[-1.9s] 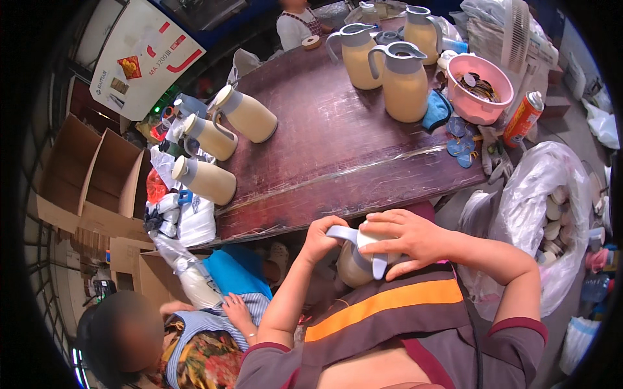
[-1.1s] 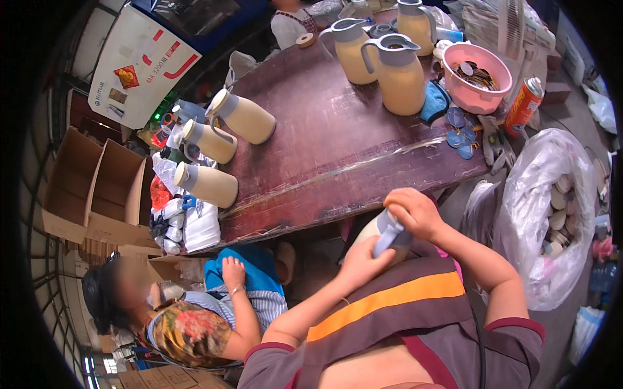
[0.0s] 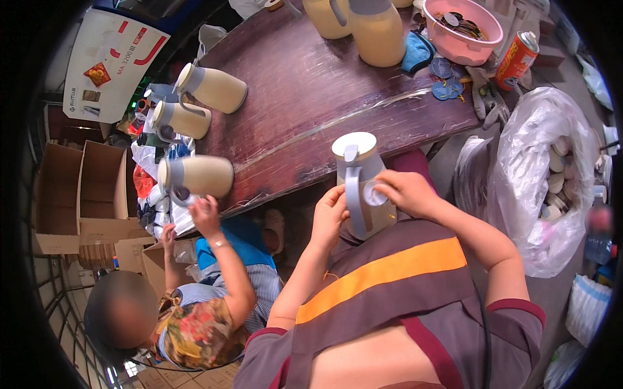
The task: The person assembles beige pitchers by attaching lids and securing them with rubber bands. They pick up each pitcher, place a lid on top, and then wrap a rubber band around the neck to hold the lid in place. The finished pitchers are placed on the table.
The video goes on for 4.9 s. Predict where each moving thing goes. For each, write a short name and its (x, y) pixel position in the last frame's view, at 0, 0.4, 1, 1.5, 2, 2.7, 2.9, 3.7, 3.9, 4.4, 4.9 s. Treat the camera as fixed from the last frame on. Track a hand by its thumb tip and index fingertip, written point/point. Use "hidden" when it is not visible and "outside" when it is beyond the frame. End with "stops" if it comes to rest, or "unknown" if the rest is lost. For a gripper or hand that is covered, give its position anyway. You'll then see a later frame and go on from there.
beige pitcher with grey handle: (365, 190) (364, 190) (361, 190) (356, 182) (353, 181) (362, 192) (356, 195) (241, 170) (224, 159) (207, 148) (207, 148)
beige pitcher with grey handle: (377, 32) (377, 32) (377, 32) (377, 32) (377, 32) (377, 32) (377, 32) (377, 32) (369, 33) (322, 100) (354, 191)
white pitcher lid: (353, 146) (353, 148) (350, 145) (347, 144) (343, 145) (354, 153) (343, 162) (194, 160) (187, 154) (171, 140) (171, 140)
round tag with rubber band: (375, 193) (376, 195) (335, 190) (334, 199) (342, 204) (371, 188) (389, 170) (185, 183) hidden hidden hidden
left hand: (347, 191)/(353, 187) (349, 192)/(352, 192) (328, 184)/(329, 185) (335, 202)/(334, 195) (332, 217)/(338, 204) (335, 186)/(341, 185) (332, 191)/(338, 188) (200, 183)/(197, 184) (205, 171)/(195, 175) (267, 156)/(246, 143) (319, 173)/(318, 166)
right hand: (381, 185)/(379, 178) (374, 188)/(376, 185) (379, 174)/(372, 178) (350, 203)/(338, 187) (350, 212)/(347, 189) (370, 179)/(375, 177) (387, 167)/(393, 164) (385, 106)/(385, 102) (377, 26)/(380, 5) (345, 81)/(345, 74) (563, 149)/(561, 150)

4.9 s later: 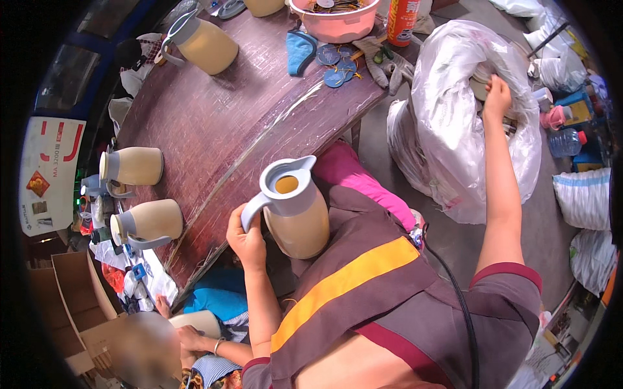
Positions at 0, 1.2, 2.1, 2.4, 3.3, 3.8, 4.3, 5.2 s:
beige pitcher with grey handle: (295, 212) (304, 230) (287, 250) (291, 223) (301, 242) (291, 246) (302, 225) (292, 238)
white pitcher lid: hidden (328, 181) (315, 234) (313, 172) (325, 243) (306, 239) (303, 188) (301, 184)
left hand: (255, 210)/(252, 204) (290, 230)/(287, 214) (279, 205)/(278, 200) (326, 230)/(317, 217) (294, 191)/(294, 189) (276, 206)/(275, 201) (305, 232)/(292, 218) (290, 228)/(289, 225)
right hand: (487, 77)/(486, 78) (343, 160)/(330, 149) (333, 245)/(298, 249) (309, 187)/(293, 158) (341, 248)/(306, 263) (325, 253)/(286, 241) (304, 209)/(289, 174) (297, 207)/(281, 184)

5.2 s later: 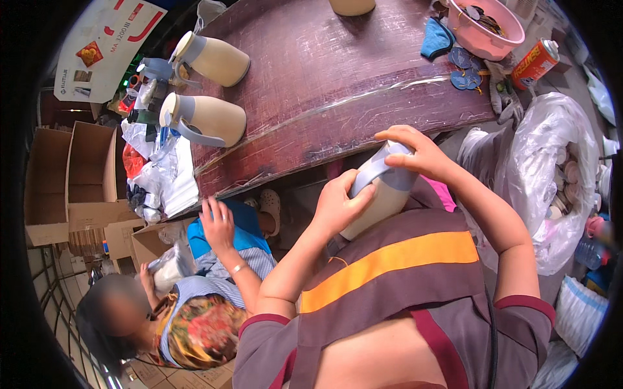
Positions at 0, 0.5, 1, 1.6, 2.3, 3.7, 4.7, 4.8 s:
beige pitcher with grey handle: (378, 193) (376, 169) (373, 173) (373, 177) (372, 168) (363, 180) (206, 113) (206, 113)
white pitcher lid: (400, 150) (365, 123) (367, 123) (373, 123) (367, 121) (352, 130) (168, 104) (168, 104)
round tag with rubber band: hidden (460, 82) (434, 119) (340, 166) (360, 189) (338, 158) hidden hidden
left hand: (367, 184)/(364, 182) (367, 173)/(366, 176) (346, 165)/(367, 171) (334, 163)/(336, 163) (363, 206)/(369, 186) (339, 168)/(331, 151) (244, 147)/(225, 144) (261, 151)/(248, 145)
right hand: (387, 167)/(379, 140) (439, 98)/(456, 80) (436, 117)/(433, 110) (387, 168)/(382, 172) (363, 194)/(358, 169) (408, 142)/(405, 134) (434, 89)/(438, 74) (434, 89)/(438, 76)

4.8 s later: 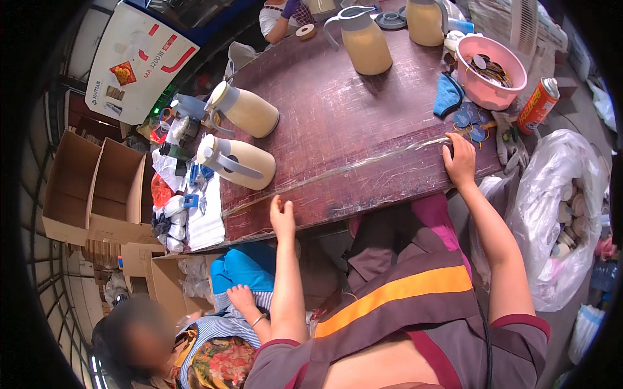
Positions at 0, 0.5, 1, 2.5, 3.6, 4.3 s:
beige pitcher with grey handle: (365, 43) (365, 43) (372, 51) (406, 230) (397, 247) (391, 239)
white pitcher lid: hidden hidden hidden hidden (429, 229) (416, 226)
left hand: (288, 201)/(277, 194) (308, 202)/(302, 192) (309, 204)/(302, 193) (379, 210)/(380, 213) (398, 257)/(397, 245) (377, 239)/(379, 227)
right hand: (447, 147)/(450, 133) (444, 145)/(444, 136) (377, 40)/(376, 16) (557, 196)/(556, 189) (419, 245)/(425, 209) (411, 247)/(403, 208)

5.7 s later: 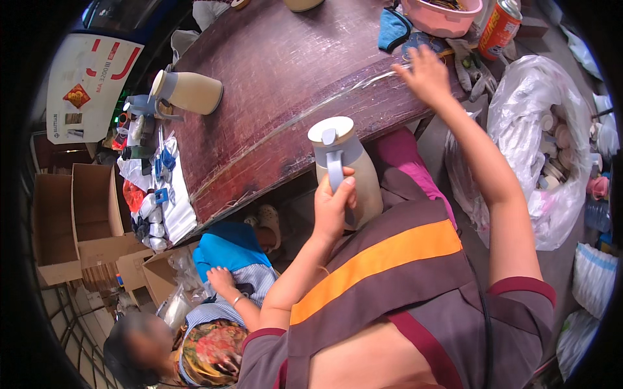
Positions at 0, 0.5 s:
round tag with rubber band: (424, 60) (415, 118)
left hand: (353, 179)/(353, 173) (325, 175)/(348, 172)
right hand: (397, 71)/(412, 53) (413, 126)/(411, 117)

